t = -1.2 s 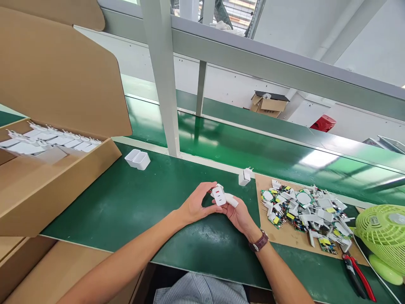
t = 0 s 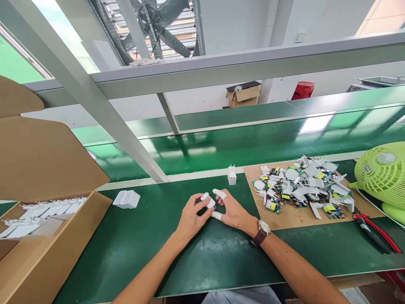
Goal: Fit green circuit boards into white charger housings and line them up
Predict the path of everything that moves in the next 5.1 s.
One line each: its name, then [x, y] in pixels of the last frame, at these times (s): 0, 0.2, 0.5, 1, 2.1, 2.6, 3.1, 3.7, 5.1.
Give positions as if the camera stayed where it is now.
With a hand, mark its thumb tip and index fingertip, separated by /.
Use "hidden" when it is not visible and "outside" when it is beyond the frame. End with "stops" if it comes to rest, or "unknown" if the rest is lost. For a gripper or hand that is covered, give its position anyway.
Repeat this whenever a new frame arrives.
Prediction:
assembled white charger: [208, 201] [215, 184] [222, 172] [222, 175] stops
white charger housing: [131, 199] [131, 199] [131, 199] [128, 199] [206, 206] [207, 207] [208, 204] [209, 205] [205, 209]
green circuit board with white parts: hidden hidden hidden hidden [259, 192] [245, 196] [222, 217] [223, 220] [213, 203]
left hand: [211, 207]/[212, 201] [216, 190]/[217, 182] [223, 178]/[225, 171] [138, 192]/[128, 191] [212, 219]/[211, 205] [211, 218]/[212, 203] [212, 216]/[212, 202] [213, 216]/[212, 192] [209, 220]/[205, 201]
right hand: [214, 211]/[212, 191] [235, 185]/[240, 170] [231, 187]/[233, 168] [224, 200]/[222, 182] [272, 201]/[257, 198] [254, 192]/[249, 191] [278, 206]/[273, 206] [240, 227]/[225, 223] [222, 208]/[216, 192]

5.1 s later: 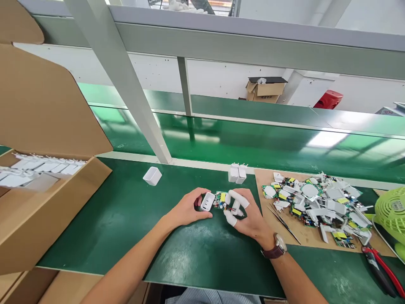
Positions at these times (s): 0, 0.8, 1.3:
left hand: [212, 215]/[210, 194] [214, 207]/[214, 192] [216, 208]/[215, 192]
right hand: [231, 208]/[231, 191] [226, 213]/[221, 193] [226, 213]/[222, 192]

